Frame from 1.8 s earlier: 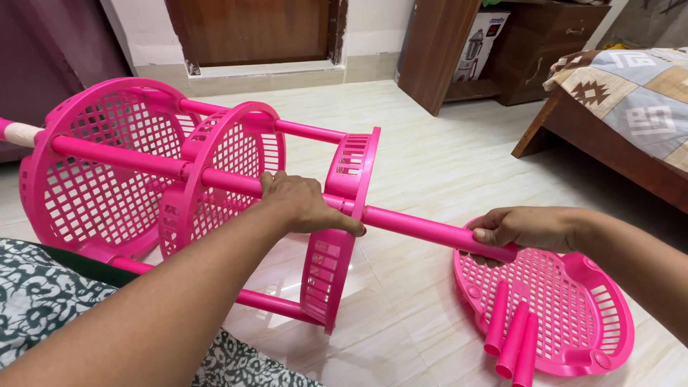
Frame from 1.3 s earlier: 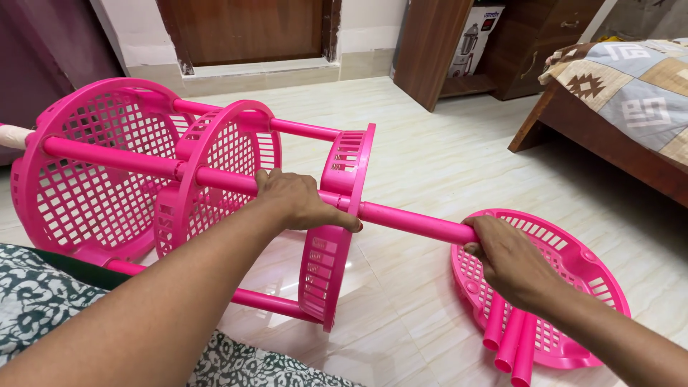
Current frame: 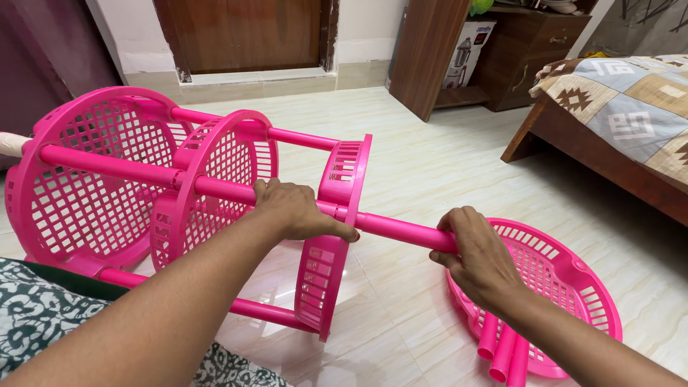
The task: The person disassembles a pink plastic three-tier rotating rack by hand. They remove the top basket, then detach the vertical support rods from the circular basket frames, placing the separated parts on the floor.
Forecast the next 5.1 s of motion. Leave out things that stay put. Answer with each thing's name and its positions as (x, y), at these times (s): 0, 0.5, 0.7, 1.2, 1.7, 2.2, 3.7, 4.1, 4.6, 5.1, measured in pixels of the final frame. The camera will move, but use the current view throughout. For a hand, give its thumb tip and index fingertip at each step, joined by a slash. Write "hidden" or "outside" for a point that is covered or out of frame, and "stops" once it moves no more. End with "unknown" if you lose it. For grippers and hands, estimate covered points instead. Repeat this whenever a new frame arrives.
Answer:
pink plastic tiered rack: (189, 196) (197, 197) (199, 198) (210, 200) (215, 200) (230, 197) (217, 201) (211, 206) (197, 217) (206, 215)
pink plastic rod: (428, 238) (512, 270) (557, 346) (544, 371) (543, 386) outside (535, 355) (533, 356) (530, 357) (519, 362)
pink perforated basket tray: (332, 236) (336, 238) (335, 237) (339, 233) (340, 231) (344, 229) (341, 230) (364, 241) (361, 261) (370, 261)
pink plastic rod: (259, 196) (263, 198) (263, 198) (267, 201) (270, 200) (276, 205) (272, 206) (286, 207) (295, 213) (303, 205)
left hand: (353, 246)/(306, 220) (355, 244)/(308, 219) (352, 245)/(306, 219) (356, 245)/(305, 221) (356, 243)/(306, 222) (357, 248)/(304, 225) (358, 249)/(306, 228) (386, 242)/(333, 226) (335, 234)/(334, 218) (340, 228)/(343, 214)
right hand: (430, 254)/(444, 231) (510, 293)/(529, 293) (547, 347)/(550, 355) (532, 368)/(534, 373) outside/(552, 384) outside (541, 367)/(548, 359) (431, 243)/(421, 239) (373, 234)/(377, 215) (393, 229)/(391, 202)

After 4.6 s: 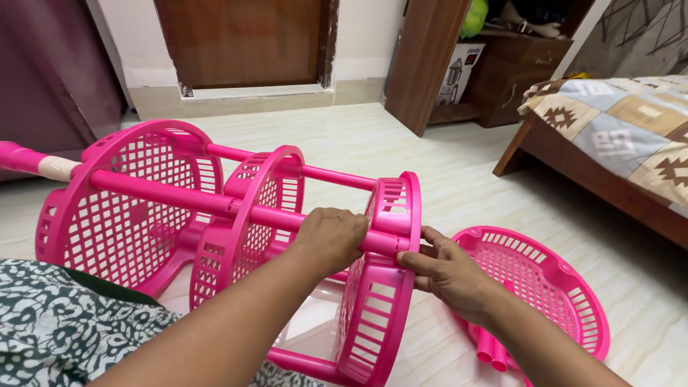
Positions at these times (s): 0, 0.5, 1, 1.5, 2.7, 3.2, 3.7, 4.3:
pink plastic tiered rack: (231, 231) (239, 230) (251, 222) (265, 231) (270, 242) (265, 239) (264, 243) (269, 228)
pink perforated basket tray: (381, 274) (388, 274) (391, 260) (394, 255) (407, 264) (408, 267) (413, 266) (404, 253)
pink plastic rod: (317, 229) (325, 221) (336, 195) (349, 180) (360, 168) stops
left hand: (354, 248)/(353, 234) (360, 244)/(362, 231) (365, 214)/(375, 180) (317, 327)/(325, 293) (368, 260)/(367, 257) (364, 277)/(358, 272) (365, 271)/(361, 267) (358, 224)/(372, 202)
right hand: (395, 250)/(395, 232) (412, 246)/(407, 220) (414, 234)/(405, 233) (403, 256)/(401, 251) (414, 278)/(416, 251) (420, 278)/(425, 242) (428, 280)/(429, 248) (391, 338)/(386, 306)

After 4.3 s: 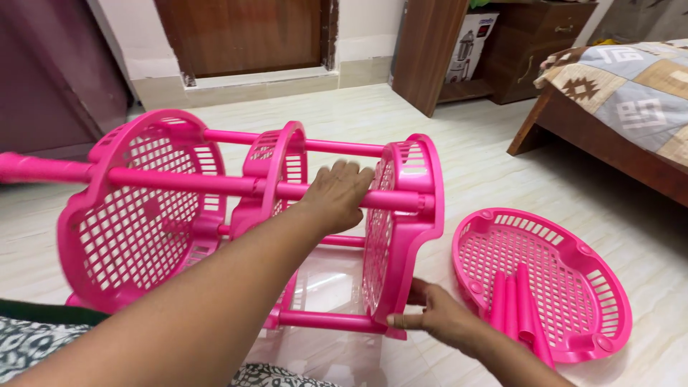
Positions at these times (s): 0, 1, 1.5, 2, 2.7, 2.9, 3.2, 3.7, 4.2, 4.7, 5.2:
pink plastic tiered rack: (258, 215) (266, 213) (253, 222) (248, 223) (247, 221) (244, 221) (245, 216) (259, 214) (267, 205) (257, 221) (252, 217)
pink plastic rod: (346, 148) (337, 207) hidden hidden hidden (337, 239) (327, 238) (336, 248) (330, 277) (322, 311) (322, 312)
left hand: (351, 206)/(365, 182) (339, 271)/(321, 252) (340, 229)/(340, 222) (340, 240)/(338, 231) (339, 229)/(340, 216) (335, 226)/(335, 214) (334, 212)/(336, 201) (310, 292)/(329, 249) (322, 289)/(306, 266) (331, 249)/(335, 234) (335, 238)/(333, 227)
right hand: (388, 321)/(384, 289) (412, 261)/(409, 234) (406, 241)/(412, 221) (407, 248)/(413, 218) (419, 243)/(421, 217) (420, 242)/(419, 218) (412, 251)/(415, 231) (405, 284)/(400, 279) (404, 263)/(403, 247) (407, 252)/(407, 230) (409, 245)/(413, 213)

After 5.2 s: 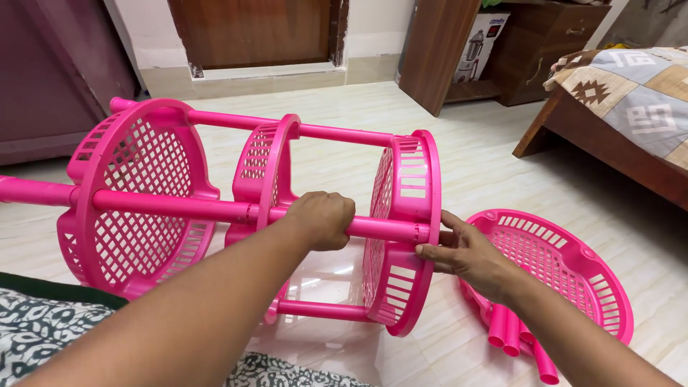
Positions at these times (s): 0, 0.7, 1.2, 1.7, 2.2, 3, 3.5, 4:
pink plastic tiered rack: (256, 213) (250, 220) (247, 214) (254, 207) (252, 207) (215, 211) (219, 205) (221, 201)
pink perforated basket tray: (402, 231) (402, 232) (410, 240) (406, 223) (400, 225) (435, 232) stops
pink plastic rod: (324, 311) (325, 316) (322, 327) (324, 306) (315, 302) (338, 285) (333, 266) (335, 258)
left hand: (338, 237)/(337, 225) (337, 245)/(340, 232) (334, 231)/(332, 221) (333, 234)/(356, 220) (301, 304)/(292, 288) (341, 299)/(309, 289) (338, 275)/(317, 260) (341, 265)/(320, 254)
right hand: (414, 246)/(418, 214) (422, 246)/(423, 219) (435, 232)/(435, 209) (419, 251)/(418, 233) (422, 258)/(415, 254) (451, 235)/(456, 229) (460, 239)/(463, 233) (456, 242)/(455, 241)

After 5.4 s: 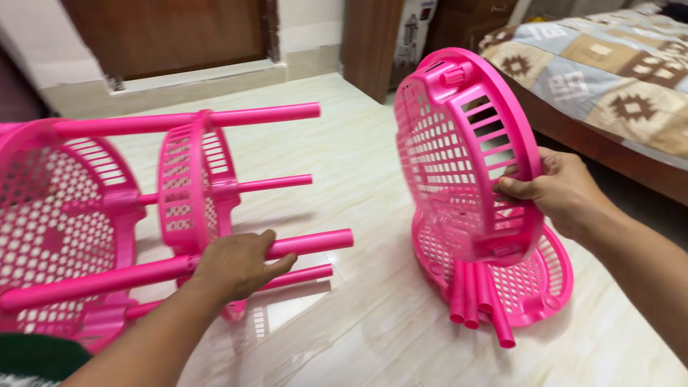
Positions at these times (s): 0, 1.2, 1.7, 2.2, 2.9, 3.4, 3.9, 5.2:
pink plastic tiered rack: (134, 215) (173, 210) (159, 224) (165, 218) (171, 235) (172, 224) (172, 227) (152, 241)
pink perforated basket tray: (466, 158) (473, 178) (361, 171) (322, 161) stops
pink plastic rod: (279, 249) (293, 237) (304, 237) (313, 243) (332, 239) (345, 232) (343, 226) (343, 218)
left hand: (291, 259)/(263, 250) (306, 241)/(274, 239) (311, 242)/(280, 245) (318, 249)/(290, 250) (241, 230)/(256, 188) (180, 253)/(169, 237) (168, 256)/(167, 244) (265, 252)/(204, 178)
right hand: (503, 182)/(498, 170) (481, 221)/(480, 210) (407, 185)/(409, 183) (379, 192)/(382, 189) (335, 247)/(345, 240) (338, 239)/(350, 248) (348, 231)/(356, 231) (346, 248)/(359, 240)

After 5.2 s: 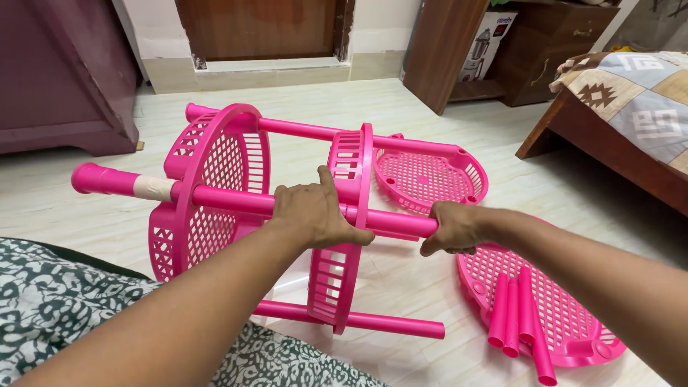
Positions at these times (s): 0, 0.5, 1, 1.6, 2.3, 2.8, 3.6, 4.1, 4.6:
right hand: (427, 255)/(438, 250) (429, 246)/(440, 238) (432, 242)/(439, 238) (433, 253)/(447, 251) (431, 252)/(448, 249) (430, 219)/(428, 237) (444, 226)/(441, 239) (443, 233)/(441, 211) (441, 234)/(443, 231)

